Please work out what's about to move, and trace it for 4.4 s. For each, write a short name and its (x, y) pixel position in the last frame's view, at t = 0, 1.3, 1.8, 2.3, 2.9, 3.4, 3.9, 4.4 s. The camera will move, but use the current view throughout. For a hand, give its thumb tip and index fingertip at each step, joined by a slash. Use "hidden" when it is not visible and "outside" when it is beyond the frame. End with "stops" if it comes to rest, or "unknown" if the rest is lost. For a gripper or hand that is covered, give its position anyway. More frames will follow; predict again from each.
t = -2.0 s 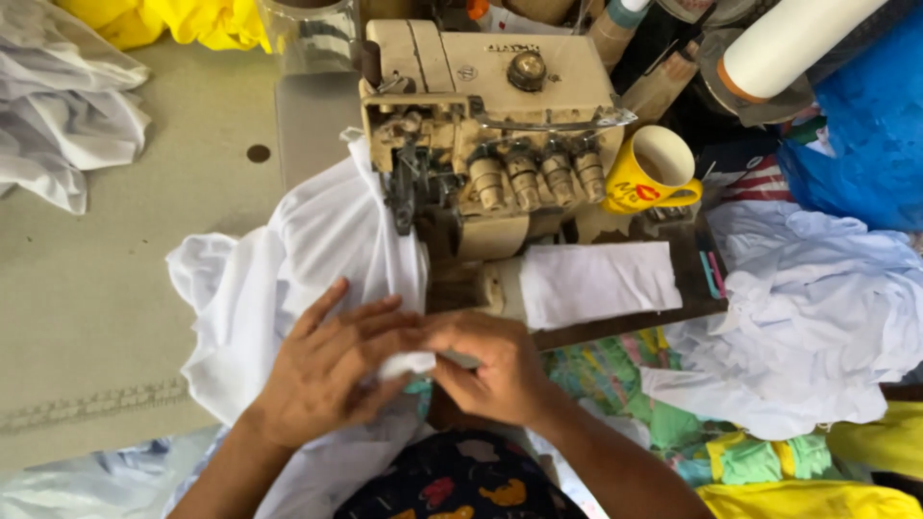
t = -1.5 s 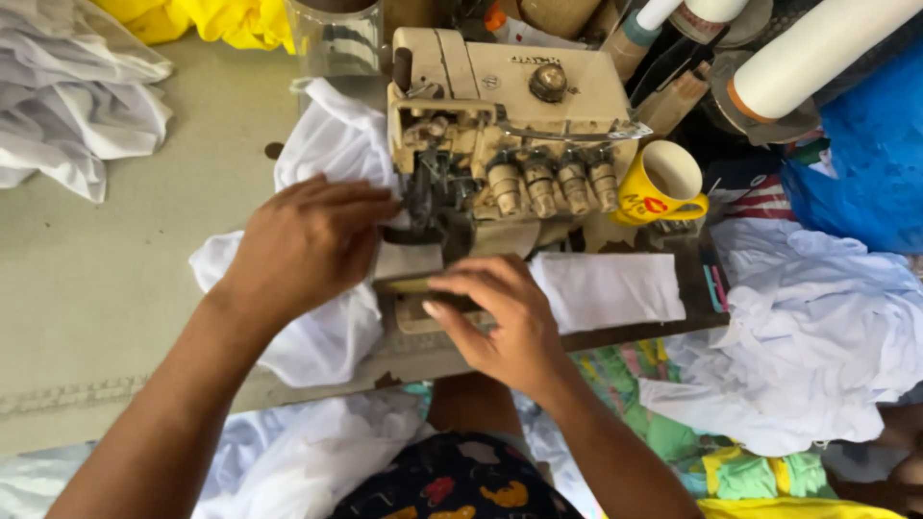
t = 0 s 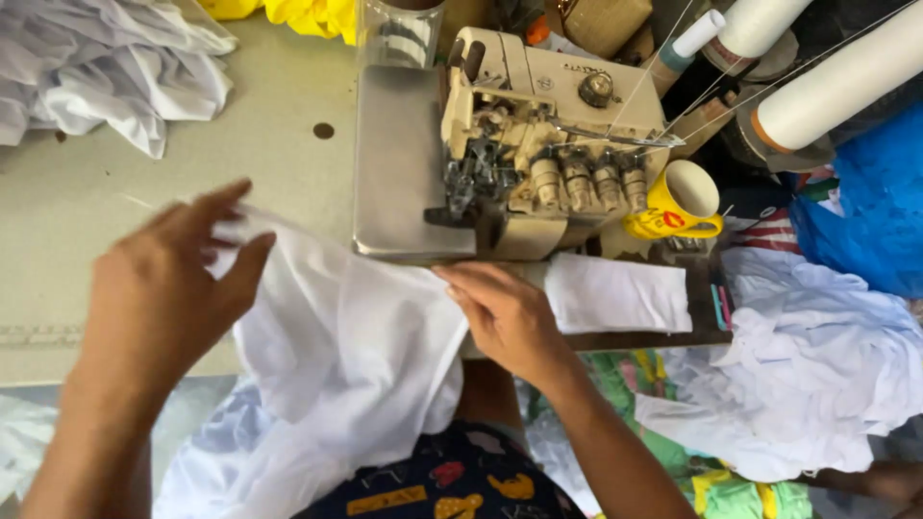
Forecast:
white fabric sleeve piece: (346, 332) (341, 312) (347, 308) (346, 287) stops
white fabric cuff strip: (617, 296) (617, 296) (617, 296) (617, 296) (628, 285) (658, 258) (630, 301) (628, 281)
left hand: (270, 243)/(258, 190) (412, 248)/(409, 218) (437, 251)/(432, 210) (570, 323)/(586, 315) (580, 296)/(595, 291) (599, 286)/(617, 271) (585, 300)/(590, 289) (585, 286)/(583, 277)
right hand: (452, 293)/(437, 271) (411, 431)/(403, 420) (437, 412)/(432, 410) (623, 330)/(624, 320) (621, 322)/(650, 297) (704, 278)/(704, 263) (683, 302)/(678, 297) (667, 292)/(669, 277)

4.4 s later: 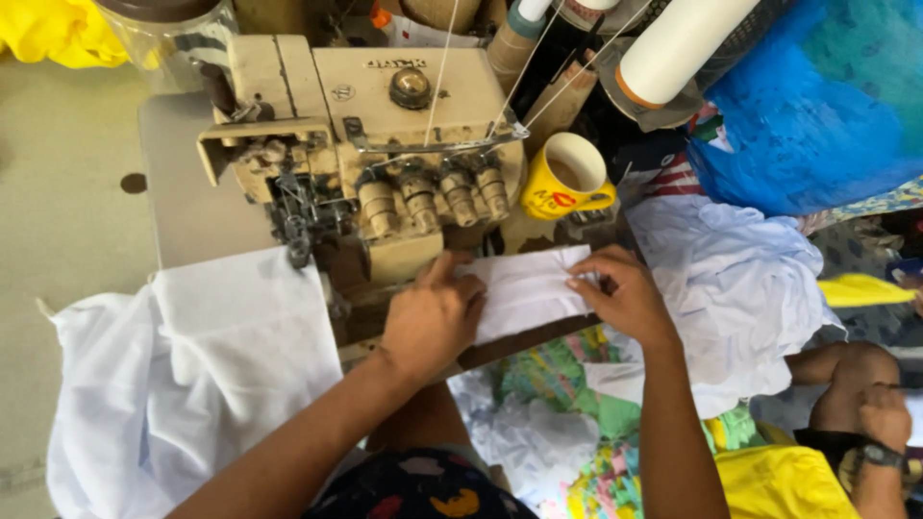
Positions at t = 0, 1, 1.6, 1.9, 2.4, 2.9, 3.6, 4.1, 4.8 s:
white fabric sleeve piece: (195, 375) (190, 400) (202, 384) (203, 376) (209, 374) (205, 378) (194, 396) (201, 344) (200, 297)
white fabric cuff strip: (526, 284) (294, 386) (304, 387) (295, 369) (290, 380) (278, 398) (275, 443) (271, 345) hidden
left hand: (480, 303)/(478, 291) (285, 292)/(275, 283) (274, 363)/(306, 310) (288, 501)/(319, 445) (280, 517)/(291, 495) outside/(326, 509) (282, 389)/(315, 371) (301, 466)/(302, 386) (218, 260)/(224, 249)
right hand: (572, 283)/(570, 267) (320, 470)/(337, 468) (335, 477)/(344, 485) (364, 457)/(363, 459) (340, 479)/(340, 462) outside/(356, 491) outside (311, 417)/(299, 418) (424, 328)/(426, 322)

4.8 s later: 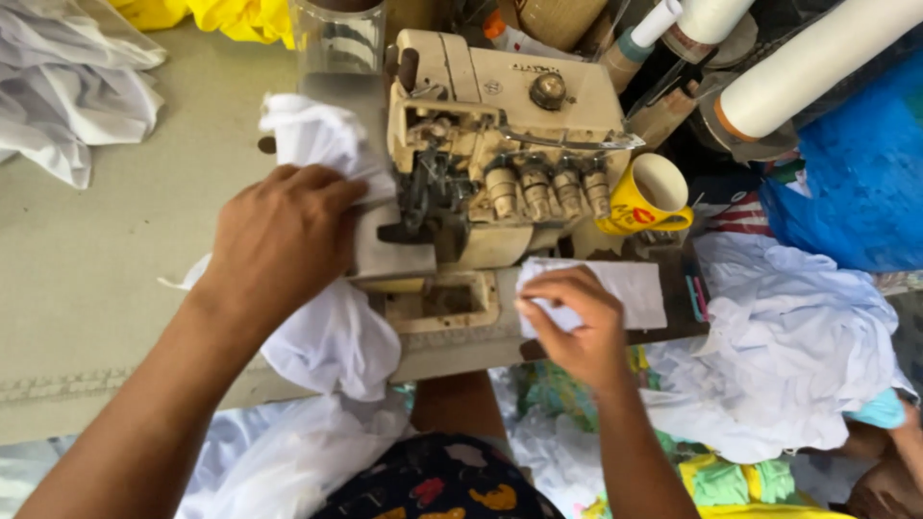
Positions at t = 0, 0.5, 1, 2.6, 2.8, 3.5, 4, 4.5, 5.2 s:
yellow mug: (645, 196) (645, 196) (639, 198) (640, 479) outside outside outside outside outside
white fabric sleeve piece: (317, 245) (322, 332) hidden hidden hidden hidden hidden hidden hidden
bundle of white fabric pieces: hidden hidden hidden (51, 279) (123, 216) (107, 225) (92, 221) (93, 216) (98, 215)
left hand: (364, 208)/(365, 201) (442, 306)/(467, 263) unknown
right hand: (523, 300)/(524, 295) (728, 219)/(724, 216) (697, 184)/(679, 201) (709, 408)/(698, 404) outside unknown

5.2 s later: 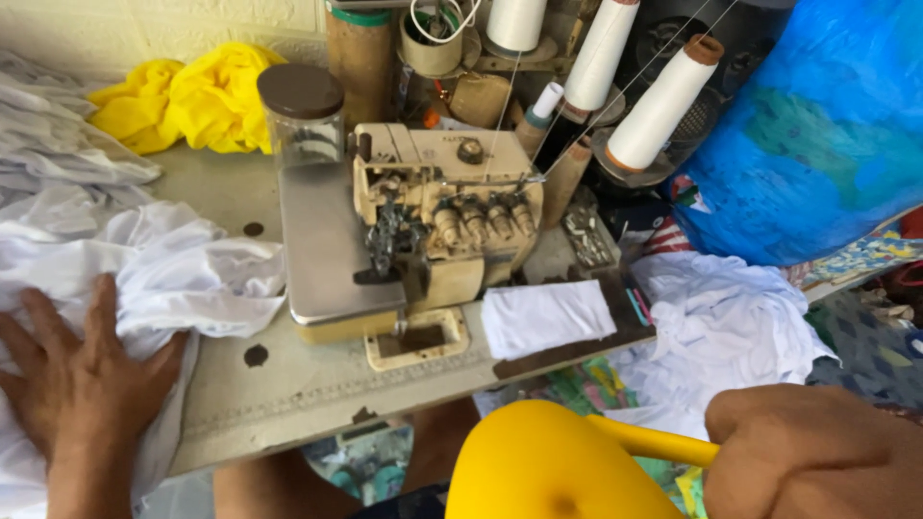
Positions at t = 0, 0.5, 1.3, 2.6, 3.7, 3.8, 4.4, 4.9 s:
yellow mug: (555, 473) (524, 457) (504, 447) (533, 460) (569, 424) (583, 361) (596, 236) (574, 229)
bundle of white fabric pieces: (115, 296) (121, 300) (122, 298) (123, 300) (148, 290) (153, 293) (161, 292) (133, 289)
left hand: (190, 330)/(99, 281) (189, 334)/(99, 281) (188, 330)/(101, 278) (190, 331)/(102, 278) (182, 335)/(102, 280) (181, 334)/(104, 283) (185, 325)/(111, 276) (187, 316)/(104, 263)
right hand: outside (619, 467)/(670, 430) (606, 481)/(687, 460) (679, 491)/outside (641, 403)/(674, 389) (646, 313)/(665, 333) (634, 224)/(634, 234) (606, 219)/(601, 231)

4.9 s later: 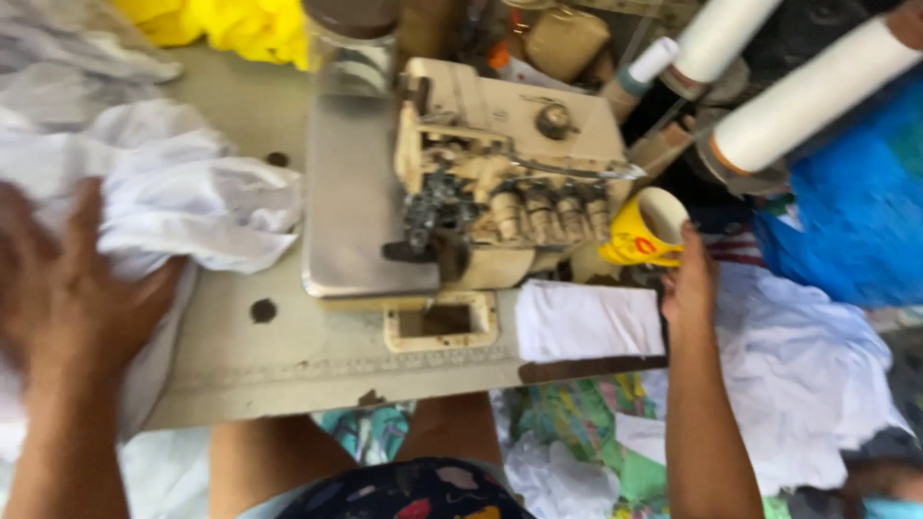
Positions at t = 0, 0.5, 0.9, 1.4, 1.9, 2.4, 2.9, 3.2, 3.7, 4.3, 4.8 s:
bundle of white fabric pieces: (130, 216) (6, 268) (89, 248) stops
white cuffed sleeve: hidden hidden (250, 422) outside (423, 473) (418, 492) (393, 419) (380, 433) (373, 366) (378, 343) (385, 387)
left hand: (184, 263)/(90, 186) (148, 260)/(151, 223) (258, 373)/(247, 357) (333, 499)/(298, 474) outside/(304, 518) outside (421, 405)/(410, 390) (412, 404)/(394, 391) (374, 275)/(345, 279) (379, 427)/(359, 424) outside
right hand: (685, 224)/(675, 235) (716, 274)/(710, 283) (455, 476)/(471, 362) (473, 446)/(479, 429) (541, 388)/(548, 380) (451, 376)/(455, 368) (438, 378)/(431, 362) (433, 391)/(425, 377) (432, 271)/(435, 271) (428, 351)/(427, 347) (431, 424)/(444, 420)

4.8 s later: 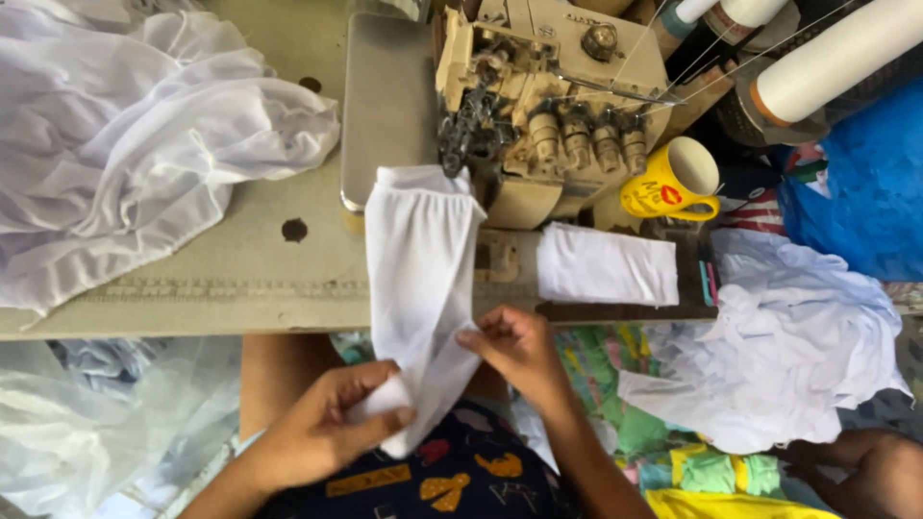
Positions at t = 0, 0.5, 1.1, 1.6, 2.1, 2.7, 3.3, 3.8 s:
white cuffed sleeve: (421, 296) (420, 288) (424, 283) (420, 226) (422, 177) (420, 190) (428, 180) (426, 189)
left hand: (415, 419)/(404, 427) (459, 456)/(463, 434) (477, 251)/(478, 194) (425, 151)/(430, 121) (421, 213)/(402, 204) (434, 312)/(429, 304) (501, 347)/(527, 328) (430, 227)/(451, 259)
right hand: (459, 338)/(471, 337) (460, 372)/(457, 370) (458, 355)/(454, 359) (468, 252)/(465, 264) (497, 215)/(495, 234) (506, 308)/(514, 285) (528, 330)/(523, 293) (574, 312)/(568, 297)

